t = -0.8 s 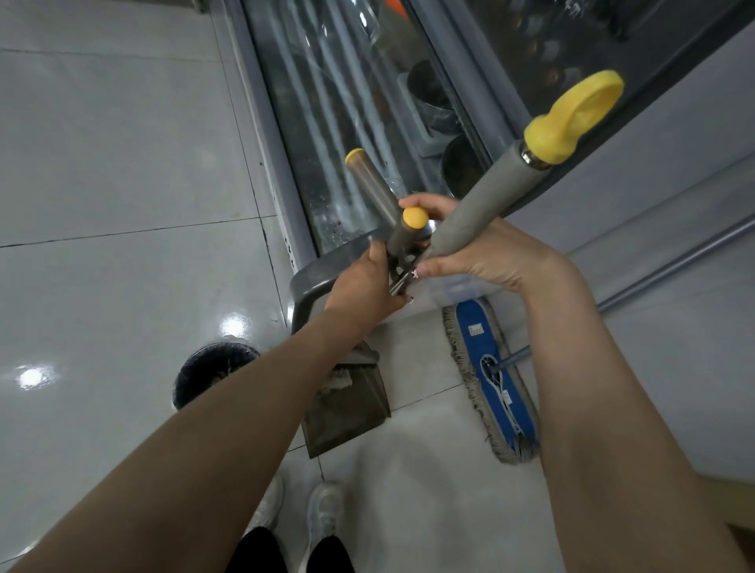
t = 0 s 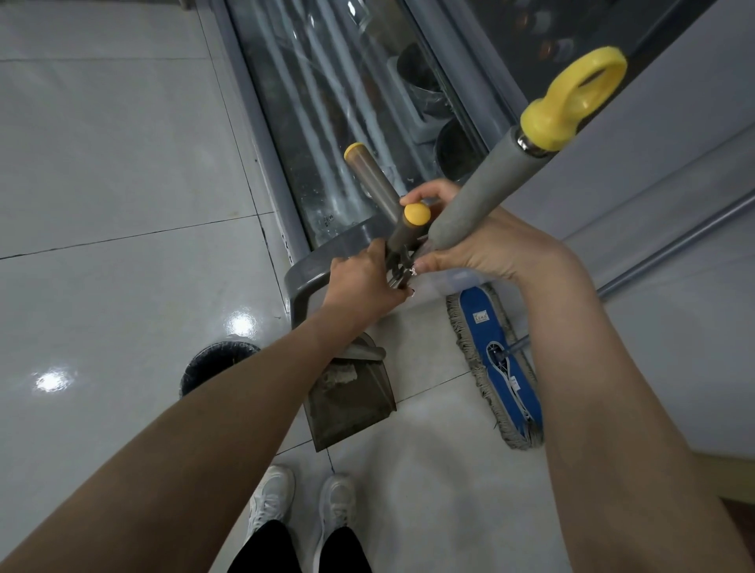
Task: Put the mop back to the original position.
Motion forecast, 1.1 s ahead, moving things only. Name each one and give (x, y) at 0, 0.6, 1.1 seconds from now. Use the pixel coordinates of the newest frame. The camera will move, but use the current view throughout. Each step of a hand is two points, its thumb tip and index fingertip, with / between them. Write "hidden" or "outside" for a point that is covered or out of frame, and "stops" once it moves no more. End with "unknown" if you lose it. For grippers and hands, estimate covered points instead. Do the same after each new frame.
gray-handled mop with yellow loop: (446, 232) (435, 231) (427, 238)
left hand: (410, 280)/(386, 246) (408, 287)/(384, 257) (385, 283)/(359, 234)
right hand: (414, 270)/(400, 203) (408, 269)/(401, 217) (423, 276)/(431, 204)

